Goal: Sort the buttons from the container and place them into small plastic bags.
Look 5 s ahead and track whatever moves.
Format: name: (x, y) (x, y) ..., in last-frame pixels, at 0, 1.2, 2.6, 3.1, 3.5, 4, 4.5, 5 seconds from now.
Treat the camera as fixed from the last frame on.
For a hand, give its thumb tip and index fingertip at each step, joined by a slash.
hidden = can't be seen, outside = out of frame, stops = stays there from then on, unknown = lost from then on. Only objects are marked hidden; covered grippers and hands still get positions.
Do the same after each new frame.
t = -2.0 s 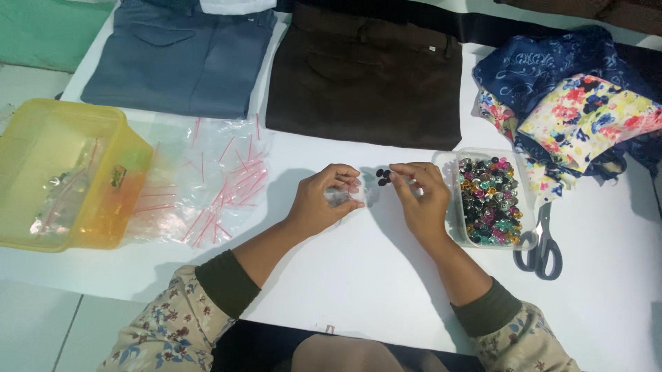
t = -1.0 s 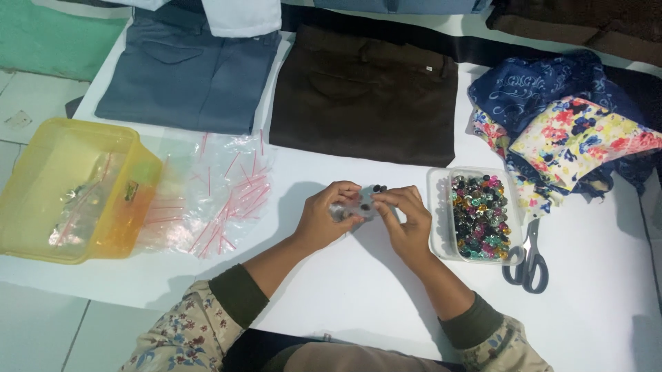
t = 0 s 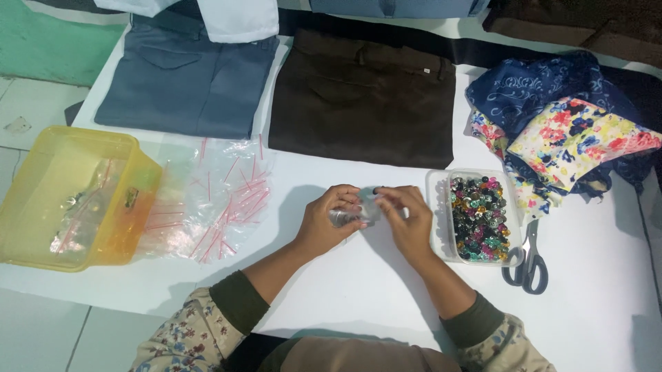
small clear zip bag: (346, 216) (347, 216) (351, 214) (350, 223) (320, 215) (209, 241) (25, 250) (40, 251)
black button: (375, 190) (365, 202) hidden hidden hidden hidden hidden hidden
left hand: (366, 226)/(358, 194) (365, 226)/(358, 194) (354, 216)/(352, 191) (352, 204)/(355, 201) (336, 211)/(330, 195) (236, 226)/(229, 220) (39, 224)/(27, 223) (23, 248)/(21, 245)
right hand: (377, 199)/(378, 191) (373, 204)/(371, 201) (368, 209)/(363, 205) (361, 208)/(363, 201) (330, 201)/(331, 196) (205, 215)/(203, 209) (45, 244)/(24, 220) (59, 235)/(47, 236)

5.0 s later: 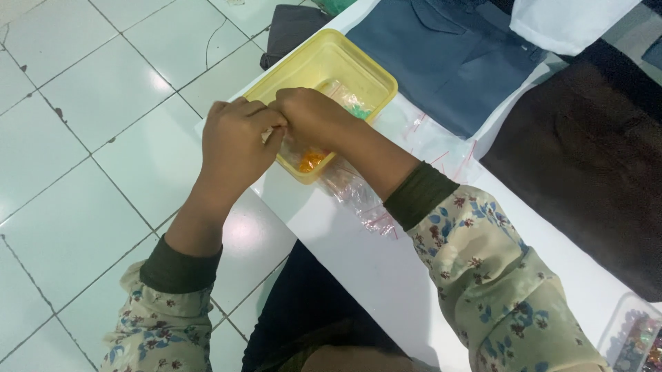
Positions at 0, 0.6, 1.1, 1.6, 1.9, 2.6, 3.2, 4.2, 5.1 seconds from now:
small clear zip bag: (293, 139) (322, 138) (356, 136) hidden hidden hidden hidden hidden hidden
left hand: (278, 127)/(282, 124) (277, 140)/(276, 148) (431, 167)/(435, 163) (631, 327)/(640, 324) outside outside outside outside (597, 256)/(625, 253)
right hand: (290, 129)/(285, 124) (302, 143)/(293, 142) (460, 192)/(441, 179) outside outside outside outside outside (612, 274)/(619, 272)

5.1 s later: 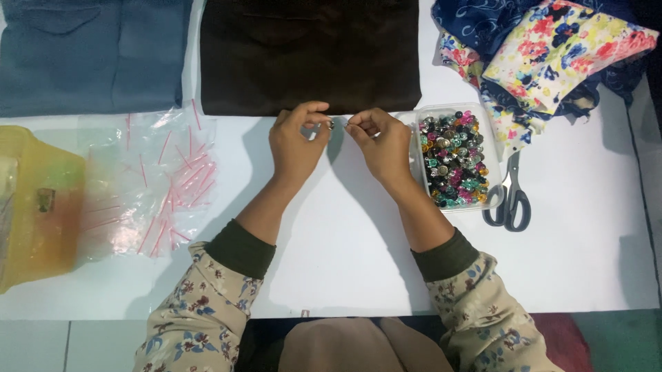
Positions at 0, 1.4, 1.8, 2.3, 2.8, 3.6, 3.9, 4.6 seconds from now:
silver-grey button: hidden hidden hidden hidden hidden (396, 138) (328, 143) (319, 139)
silver-grey button: hidden hidden hidden hidden hidden hidden (352, 160) (329, 139)
left hand: (325, 125)/(328, 110) (467, 144)/(471, 136) (462, 140)/(469, 133) (469, 134)/(472, 133) (466, 139)/(471, 134) (393, 142)/(396, 138) (324, 150)/(325, 146) (320, 143)/(320, 138)
right hand: (351, 127)/(352, 123) (492, 142)/(488, 133) (486, 149)/(486, 140) (482, 149)/(481, 141) (484, 149)/(484, 140) (455, 129)/(454, 140) (354, 162)/(350, 161) (335, 141)/(331, 133)

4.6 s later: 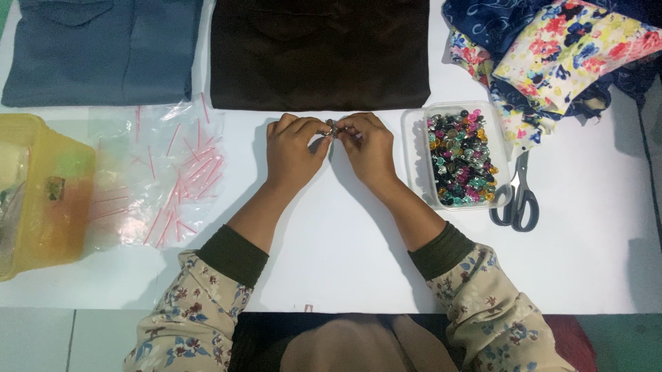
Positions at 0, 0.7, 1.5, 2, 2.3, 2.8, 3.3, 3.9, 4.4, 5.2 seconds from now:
silver-grey button: (336, 132) (344, 131) (355, 128) stops
left hand: (327, 136)/(327, 131) (400, 157)/(408, 150) (465, 160)/(474, 147) (485, 137)/(485, 134) (478, 142)/(479, 139) (462, 149)/(470, 140) (460, 150)/(467, 142) (461, 149)/(469, 144) (461, 148)/(468, 144) (465, 145)/(473, 140)
right hand: (342, 135)/(338, 127) (455, 138)/(445, 128) (485, 160)/(483, 153) (488, 139)/(491, 134) (486, 145)/(485, 138) (484, 152)/(482, 140) (483, 149)/(482, 143) (498, 160)/(498, 153) (495, 162)/(496, 159) (485, 145)/(484, 142)

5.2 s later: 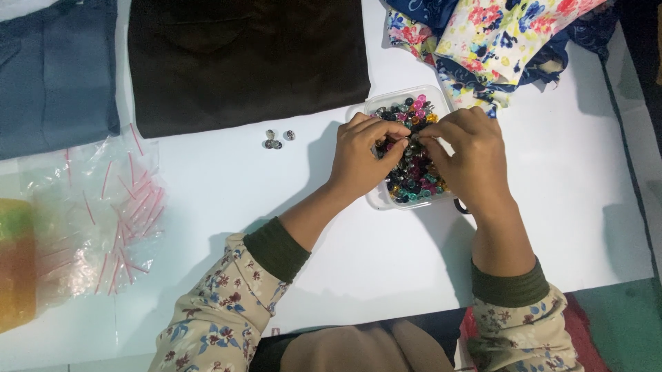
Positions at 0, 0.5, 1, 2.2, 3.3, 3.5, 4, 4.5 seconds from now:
right hand: (426, 137)/(423, 134) (420, 146)/(419, 137) (421, 144)/(418, 137) (428, 147)/(421, 141) (414, 156)/(405, 148) (409, 171)/(405, 159) (425, 163)/(424, 151) (420, 158)/(416, 149)

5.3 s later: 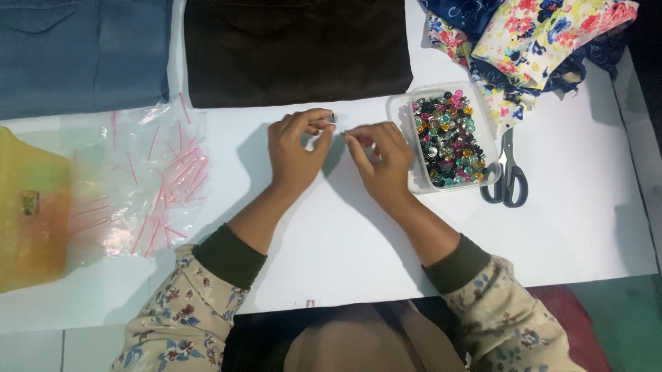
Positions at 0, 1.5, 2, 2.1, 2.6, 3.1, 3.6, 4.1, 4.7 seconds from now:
silver-grey button: (333, 119) (324, 130) (324, 130) (324, 130) (324, 130) (324, 130) (324, 130) hidden hidden
silver-grey button: (345, 134) (331, 133) stops
silver-grey button: hidden hidden hidden hidden hidden (450, 138) (423, 135) (320, 135) (322, 145)
silver-grey button: hidden hidden hidden hidden hidden hidden (434, 133) (351, 154) (330, 146)
left hand: (331, 128)/(331, 115) (447, 162)/(452, 149) (454, 147)/(459, 139) (453, 144)/(456, 139) (447, 148)/(451, 142) (447, 139)/(454, 132) (417, 140)/(429, 131) (315, 142)/(317, 132) (321, 152)/(322, 139)
right hand: (349, 135)/(349, 134) (474, 159)/(471, 152) (464, 147)/(461, 141) (473, 143)/(471, 135) (465, 168)/(462, 150) (463, 147)/(460, 135) (431, 132)/(437, 133) (354, 153)/(354, 152) (332, 145)/(331, 137)

